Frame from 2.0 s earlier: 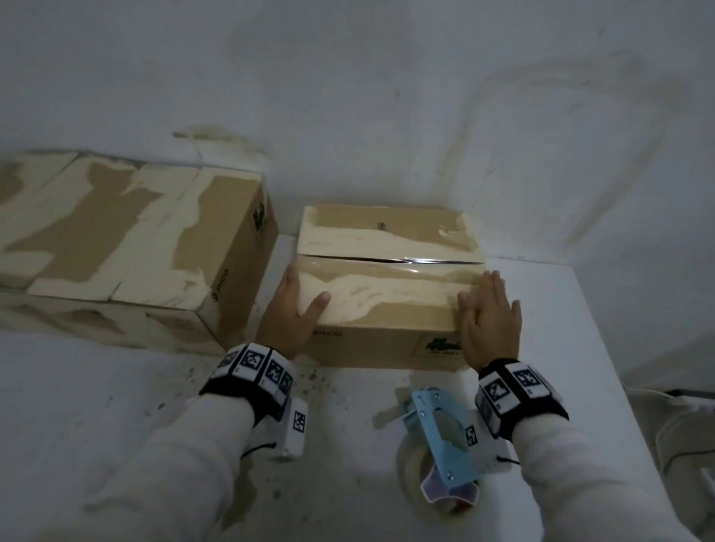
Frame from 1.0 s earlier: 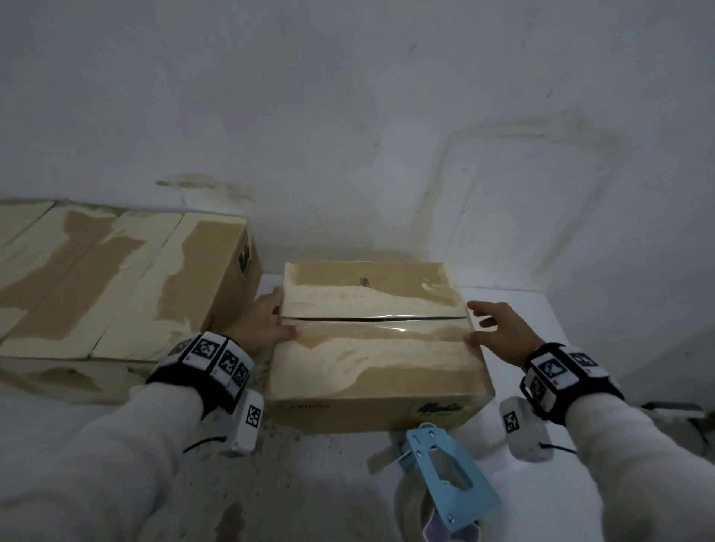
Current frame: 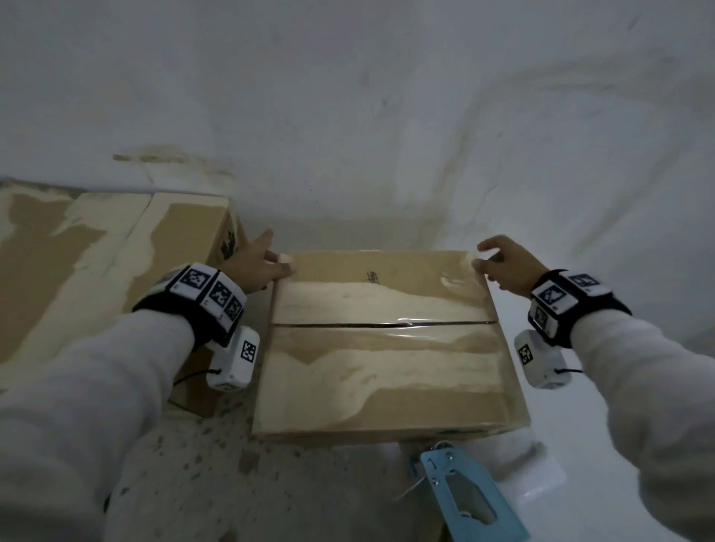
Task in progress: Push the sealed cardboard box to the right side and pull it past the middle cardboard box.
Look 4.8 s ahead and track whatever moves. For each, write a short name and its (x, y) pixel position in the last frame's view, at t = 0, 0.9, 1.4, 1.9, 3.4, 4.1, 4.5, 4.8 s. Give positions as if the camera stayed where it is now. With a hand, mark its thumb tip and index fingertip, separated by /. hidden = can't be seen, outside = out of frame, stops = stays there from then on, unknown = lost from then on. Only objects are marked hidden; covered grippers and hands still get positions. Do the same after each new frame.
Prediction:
left hand: (294, 264)/(273, 232) (300, 279)/(280, 253) (301, 303)/(289, 274) (293, 303)/(290, 288) (259, 384)/(270, 373) (256, 380)/(257, 392) (246, 372)/(263, 395) (274, 363)/(262, 391)
right hand: (473, 262)/(479, 250) (466, 280)/(476, 252) (480, 299)/(488, 280) (479, 316)/(477, 299) (502, 421)/(496, 380) (514, 410)/(516, 410) (521, 401)/(515, 410) (510, 384)/(498, 417)

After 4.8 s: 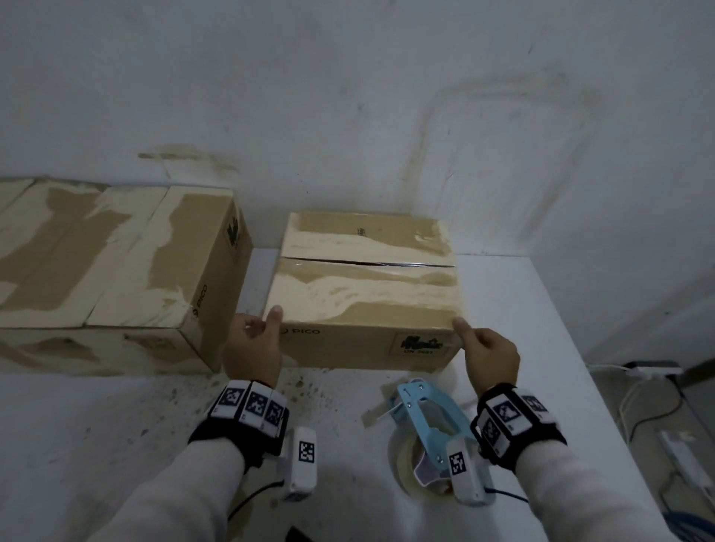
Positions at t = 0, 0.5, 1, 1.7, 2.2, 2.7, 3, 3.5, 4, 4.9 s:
taped cardboard box: (365, 291) (366, 289) (366, 289) (366, 287) (364, 289) (362, 287) (369, 288) (367, 288) (425, 286) (466, 275)
left hand: (276, 306)/(266, 330) (334, 318)/(301, 252) (349, 329)/(333, 253) (354, 321)/(345, 247) (334, 280)/(318, 249) (314, 251)/(291, 216) (299, 271)/(283, 231) (306, 268)/(279, 254) (405, 289)/(358, 248) (437, 282)/(423, 249)
right hand: (463, 317)/(457, 348) (382, 324)/(412, 261) (352, 338)/(371, 257) (349, 332)/(361, 253) (400, 283)/(418, 249) (400, 331)/(410, 255) (415, 323)/(425, 260) (419, 292)/(445, 259) (498, 299)/(511, 281) (516, 282)/(516, 273)

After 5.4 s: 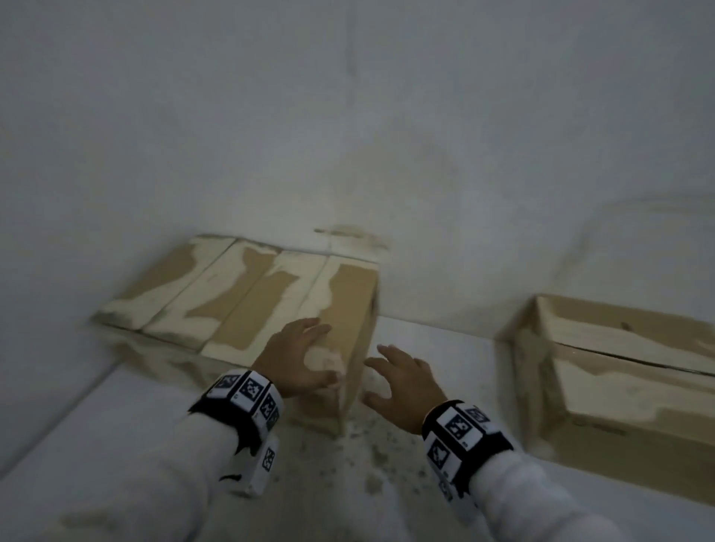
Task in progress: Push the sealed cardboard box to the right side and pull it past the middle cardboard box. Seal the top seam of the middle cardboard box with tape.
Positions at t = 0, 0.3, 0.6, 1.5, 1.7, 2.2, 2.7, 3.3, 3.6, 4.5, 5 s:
cardboard box with peeled patches: (302, 330) (302, 331) (315, 337) (367, 392) (375, 406) (363, 398) (376, 421) stops
blue tape dispenser with clear tape roll: outside outside outside outside outside (600, 477) (476, 351) (396, 304) (371, 309) (331, 301) (330, 306)
left hand: (346, 379)/(332, 326) (282, 391)/(285, 331) (308, 404)/(303, 370) (455, 484)/(440, 429) (455, 522)/(450, 438) (456, 485)/(443, 424) (377, 346)/(401, 396) (343, 333)/(348, 332) (332, 306)/(335, 303) (304, 324)/(306, 300) (305, 332)/(305, 320)
right hand: (361, 393)/(364, 357) (318, 394)/(326, 350) (358, 400)/(356, 361) outside outside outside/(599, 532) (458, 411)/(474, 418) (385, 359)/(399, 365) (366, 365)/(383, 367) (336, 347)/(356, 356) (340, 350)/(355, 357)

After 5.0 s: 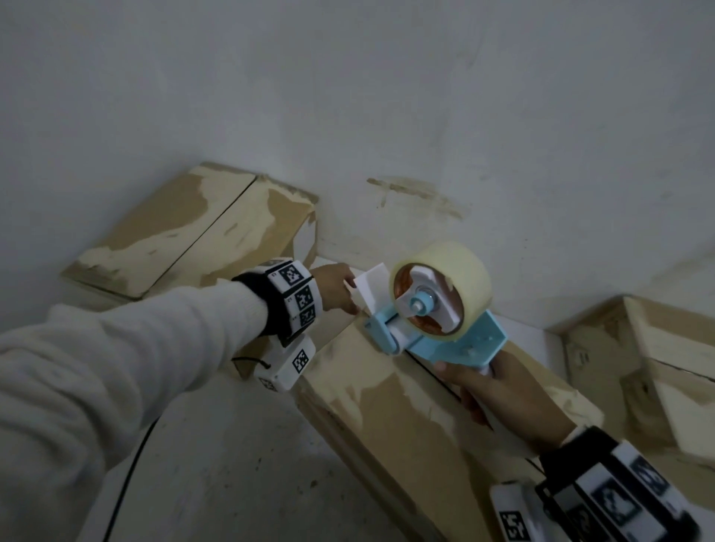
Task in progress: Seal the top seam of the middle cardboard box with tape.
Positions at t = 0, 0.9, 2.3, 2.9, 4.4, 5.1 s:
cardboard box with peeled patches: (430, 425) (431, 439) (384, 367) (395, 371) (416, 363) (457, 403)
blue tape dispenser with clear tape roll: (433, 308) (448, 330) (507, 393) (549, 426) (557, 491) (689, 462)
left hand: (355, 314)/(349, 296) (361, 330)/(368, 305) (477, 470)/(407, 385) (475, 476)/(481, 394) (481, 431)/(471, 374) (446, 528)/(468, 440)
right hand: (434, 365)/(450, 372) (460, 399)/(472, 404) (519, 471)/(526, 482) (561, 517)/(566, 509) outside outside

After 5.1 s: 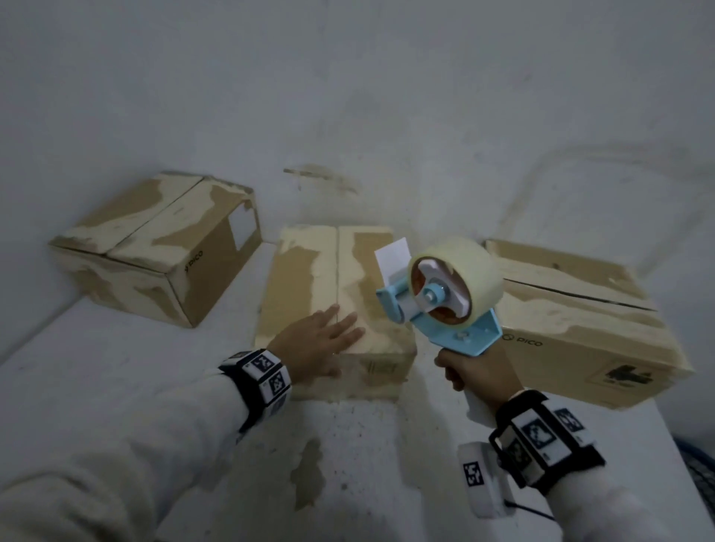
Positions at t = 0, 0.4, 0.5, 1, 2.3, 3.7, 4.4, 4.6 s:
cardboard box with peeled patches: (335, 307) (313, 311) (315, 324) (315, 324) (315, 324) (332, 299) (343, 301) (344, 300)
blue tape dispenser with clear tape roll: (445, 297) (388, 267) (370, 261) (354, 279) (332, 313) (417, 375) (437, 388) (423, 384)
left hand: (324, 389)/(344, 332) (302, 282)/(309, 287) (286, 245)/(317, 291) (277, 255)/(304, 291) (225, 291)/(227, 297) (305, 324)/(260, 277) (365, 361)/(339, 314) (365, 366)/(339, 311)
right hand: (440, 360)/(447, 355) (384, 332)/(391, 327) (369, 328)/(375, 320) (342, 336)/(347, 332) (328, 359)/(330, 356) (434, 431)/(439, 425) (453, 443)/(457, 434) (447, 446)/(450, 441)

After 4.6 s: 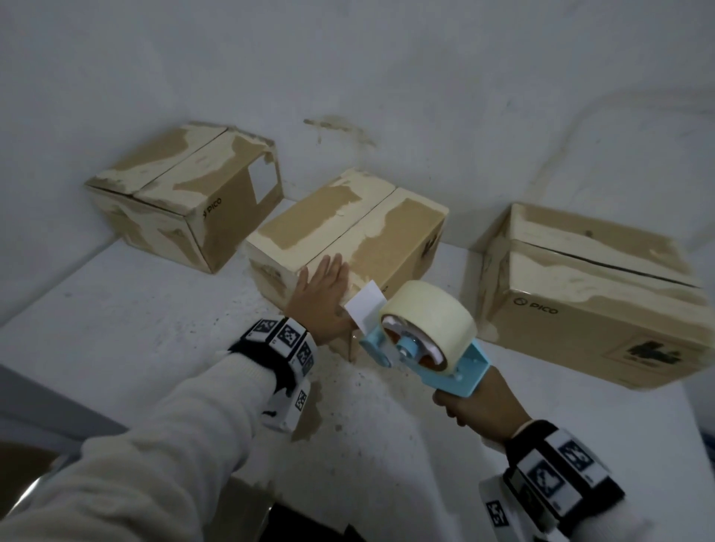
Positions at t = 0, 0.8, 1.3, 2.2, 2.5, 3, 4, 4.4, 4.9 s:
cardboard box with peeled patches: (346, 246) (346, 248) (345, 262) (345, 262) (345, 262) (345, 262) (345, 262) (349, 259) (367, 276)
blue tape dispenser with clear tape roll: (422, 338) (407, 335) (446, 314) (468, 213) (483, 239) (478, 271) (467, 241) (468, 241) (505, 325)
left hand: (366, 316)/(345, 262) (351, 333)/(333, 317) (355, 324)/(336, 301) (395, 160)/(415, 214) (426, 210)/(426, 224) (421, 173)/(421, 176) (416, 200)/(407, 207) (425, 234)/(428, 214) (427, 244)/(425, 213)
right hand: (439, 398)/(443, 394) (417, 397)/(420, 394) (439, 379)/(447, 373) (434, 278)/(442, 271) (436, 288)/(446, 289) (442, 313)/(448, 308) (439, 276)/(443, 282) (442, 289)/(450, 290) (472, 377)/(484, 373)

